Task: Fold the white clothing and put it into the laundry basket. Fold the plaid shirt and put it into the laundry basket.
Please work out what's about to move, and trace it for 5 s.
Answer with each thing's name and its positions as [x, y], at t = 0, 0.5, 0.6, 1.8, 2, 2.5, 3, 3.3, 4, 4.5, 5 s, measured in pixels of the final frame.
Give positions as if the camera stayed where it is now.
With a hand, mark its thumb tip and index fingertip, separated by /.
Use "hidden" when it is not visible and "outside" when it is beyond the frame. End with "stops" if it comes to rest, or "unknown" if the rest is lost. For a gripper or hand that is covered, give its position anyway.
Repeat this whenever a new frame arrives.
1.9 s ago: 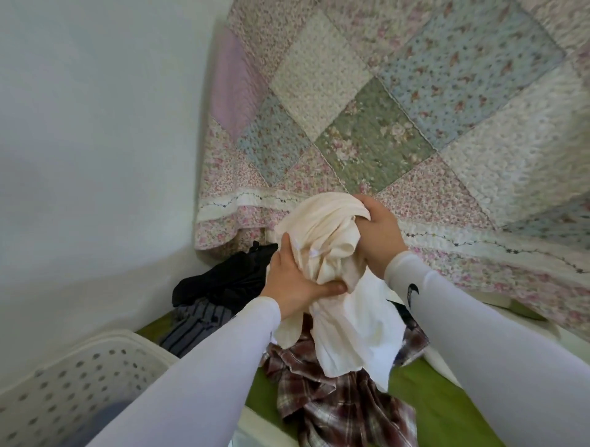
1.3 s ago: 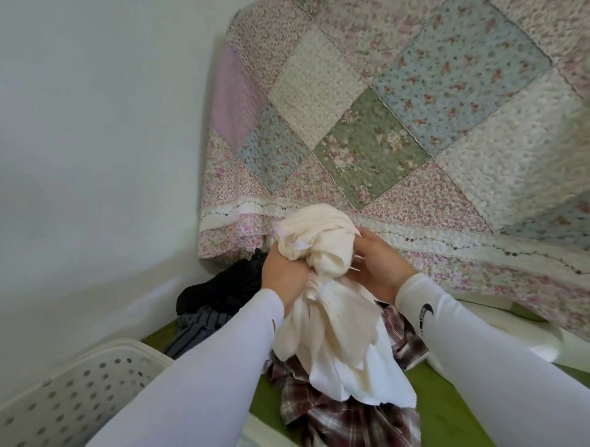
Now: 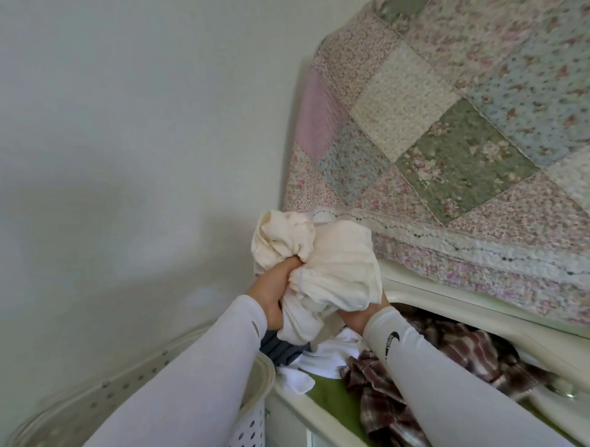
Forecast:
cream garment: [323, 267] [203, 299] [176, 314] outside outside outside outside outside outside outside hidden
brown plaid shirt: [433, 369] [433, 369] [433, 369] [433, 369] [433, 369] [433, 369] [433, 369] [433, 369] [486, 375] [535, 362] outside
left hand: [309, 262]/[320, 275] [195, 293]/[194, 294] [171, 302]/[172, 298] [116, 410]/[111, 379] [161, 358]/[151, 335] [288, 334]/[279, 316] [371, 353]/[358, 332] [388, 362]/[373, 338] [382, 364]/[368, 343] [447, 375]/[391, 300] [470, 327]/[468, 321]
right hand: [334, 292]/[331, 286] [233, 295]/[223, 297] [190, 310]/[192, 301] [151, 352]/[140, 379] [193, 323]/[196, 333] [372, 336]/[380, 333] [434, 379]/[452, 347] [416, 403]/[446, 351] [430, 373]/[436, 374] [448, 281]/[462, 294] [483, 284]/[470, 284]

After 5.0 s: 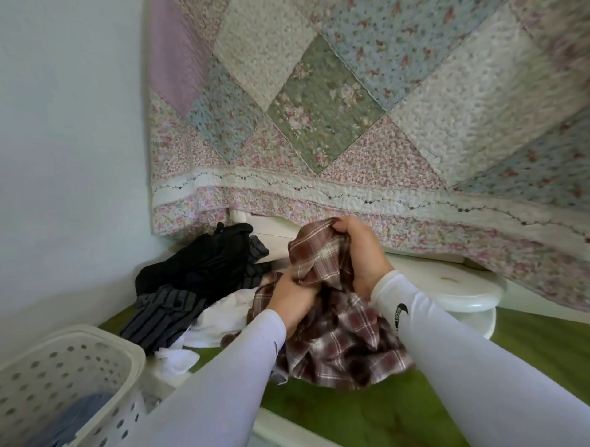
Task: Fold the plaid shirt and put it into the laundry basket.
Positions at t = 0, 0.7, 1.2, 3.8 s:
brown plaid shirt: [330, 313] [295, 275] [268, 299] [269, 269]
left hand: [329, 269]/[329, 263] [293, 218]/[306, 224] [251, 277]/[268, 286] [226, 238]/[234, 216]
right hand: [329, 226]/[322, 228] [301, 320]/[345, 258] [292, 256]/[283, 237] [296, 242]/[289, 245]

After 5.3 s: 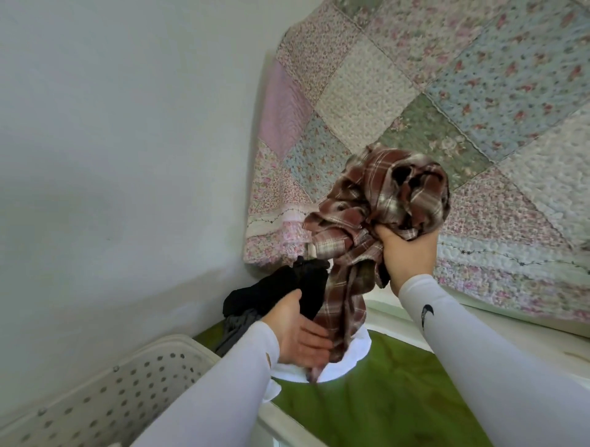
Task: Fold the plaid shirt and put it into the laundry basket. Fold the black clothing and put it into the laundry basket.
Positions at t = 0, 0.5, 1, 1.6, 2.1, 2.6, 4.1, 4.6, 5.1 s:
brown plaid shirt: [373, 221] [345, 244] [334, 293] [211, 295] [165, 371] [168, 420] [201, 424] stops
black garment: [275, 290] [275, 290] [275, 290] [275, 290] [275, 290] [275, 290] [275, 290] [275, 290] [297, 276]
left hand: [301, 290]/[328, 339] [280, 284]/[311, 283] [341, 273]/[313, 254] [220, 276]/[169, 247] [141, 349]/[111, 335] [127, 427]/[128, 393] [248, 312]/[239, 289] [293, 311]/[280, 285] [285, 297]/[285, 297]
right hand: [375, 222]/[411, 209] [359, 239]/[351, 245] [338, 294]/[341, 269] [203, 314]/[216, 275] [162, 375]/[160, 329] [163, 435]/[149, 387] [300, 307]/[310, 288] [320, 307]/[327, 290] [321, 309]/[325, 295]

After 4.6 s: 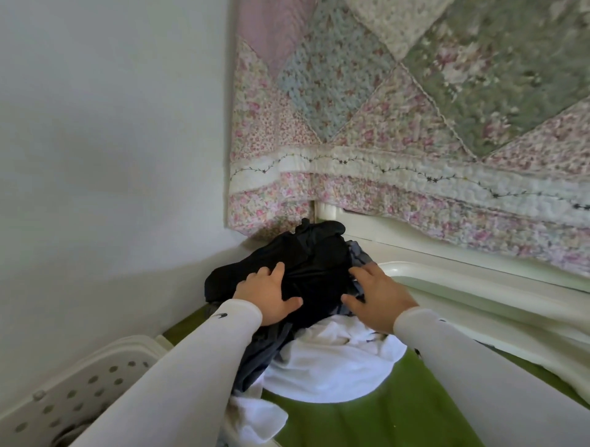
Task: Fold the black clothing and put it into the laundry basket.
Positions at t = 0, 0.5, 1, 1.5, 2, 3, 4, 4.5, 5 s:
black garment: [300, 267] [304, 264] [307, 248] [348, 237] [355, 241] [242, 281] outside outside outside
left hand: [301, 297]/[281, 260] [289, 277]/[288, 276] [288, 226]/[291, 220] [325, 179]/[347, 181] [300, 214]/[315, 205] [251, 267]/[239, 201] outside outside outside/[18, 405]
right hand: [341, 292]/[348, 266] [342, 295]/[345, 273] [334, 290]/[352, 240] [337, 280]/[381, 199] [394, 230]/[402, 226] [279, 233]/[248, 177] outside outside outside

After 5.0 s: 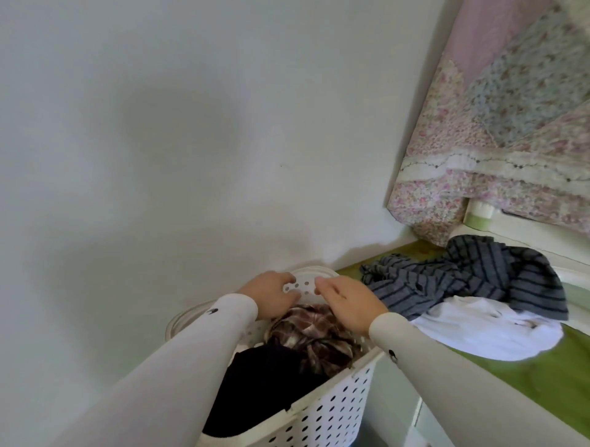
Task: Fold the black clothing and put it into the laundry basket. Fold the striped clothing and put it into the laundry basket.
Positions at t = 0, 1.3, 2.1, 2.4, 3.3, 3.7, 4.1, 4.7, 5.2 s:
gray striped garment: [461, 277] [461, 276] [501, 212] [491, 212] [516, 203] [518, 205] [479, 154] [486, 130] [491, 179]
left hand: [299, 290]/[295, 277] [409, 305]/[405, 275] [514, 151]/[505, 133] [479, 146]/[491, 148] [542, 211]/[459, 154] [511, 202]/[490, 180] [468, 156]/[436, 140] [479, 136]/[448, 126] [476, 187]/[473, 194]
right hand: [316, 275]/[316, 300] [498, 313]/[502, 300] [469, 271]/[497, 236] [479, 262]/[479, 248] [567, 109]/[548, 123] [552, 146]/[532, 146] [538, 197]/[512, 253] [524, 185]/[439, 243] [560, 156]/[482, 171]

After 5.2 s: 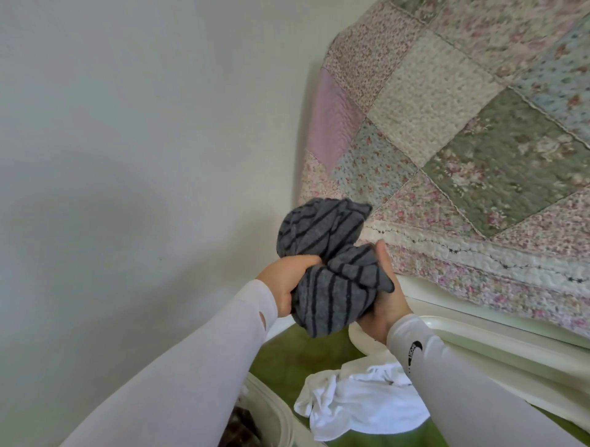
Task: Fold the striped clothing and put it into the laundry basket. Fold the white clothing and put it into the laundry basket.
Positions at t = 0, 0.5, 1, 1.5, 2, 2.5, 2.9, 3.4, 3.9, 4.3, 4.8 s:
gray striped garment: [332, 263] [251, 320] [133, 423] outside outside outside stops
white garment: [364, 401] [364, 401] [364, 401] [364, 401] [364, 401] [364, 401] [364, 401] [384, 393] [396, 382] [418, 333] [411, 324]
left hand: [326, 269]/[327, 274] [269, 309]/[257, 274] [156, 407]/[153, 349] outside/[127, 442] outside/[116, 445] [211, 389]/[207, 353] [328, 371]/[317, 339] [376, 422]/[359, 364] [374, 369]/[373, 371] [396, 298]/[401, 293] [386, 311]/[387, 293]
right hand: [373, 241]/[331, 252] [254, 290]/[245, 298] [153, 383]/[133, 407] outside outside [249, 360]/[264, 347] [363, 362]/[376, 344] [405, 381]/[416, 366] [413, 390]/[420, 366] [413, 365]/[424, 324] [453, 294]/[436, 288]

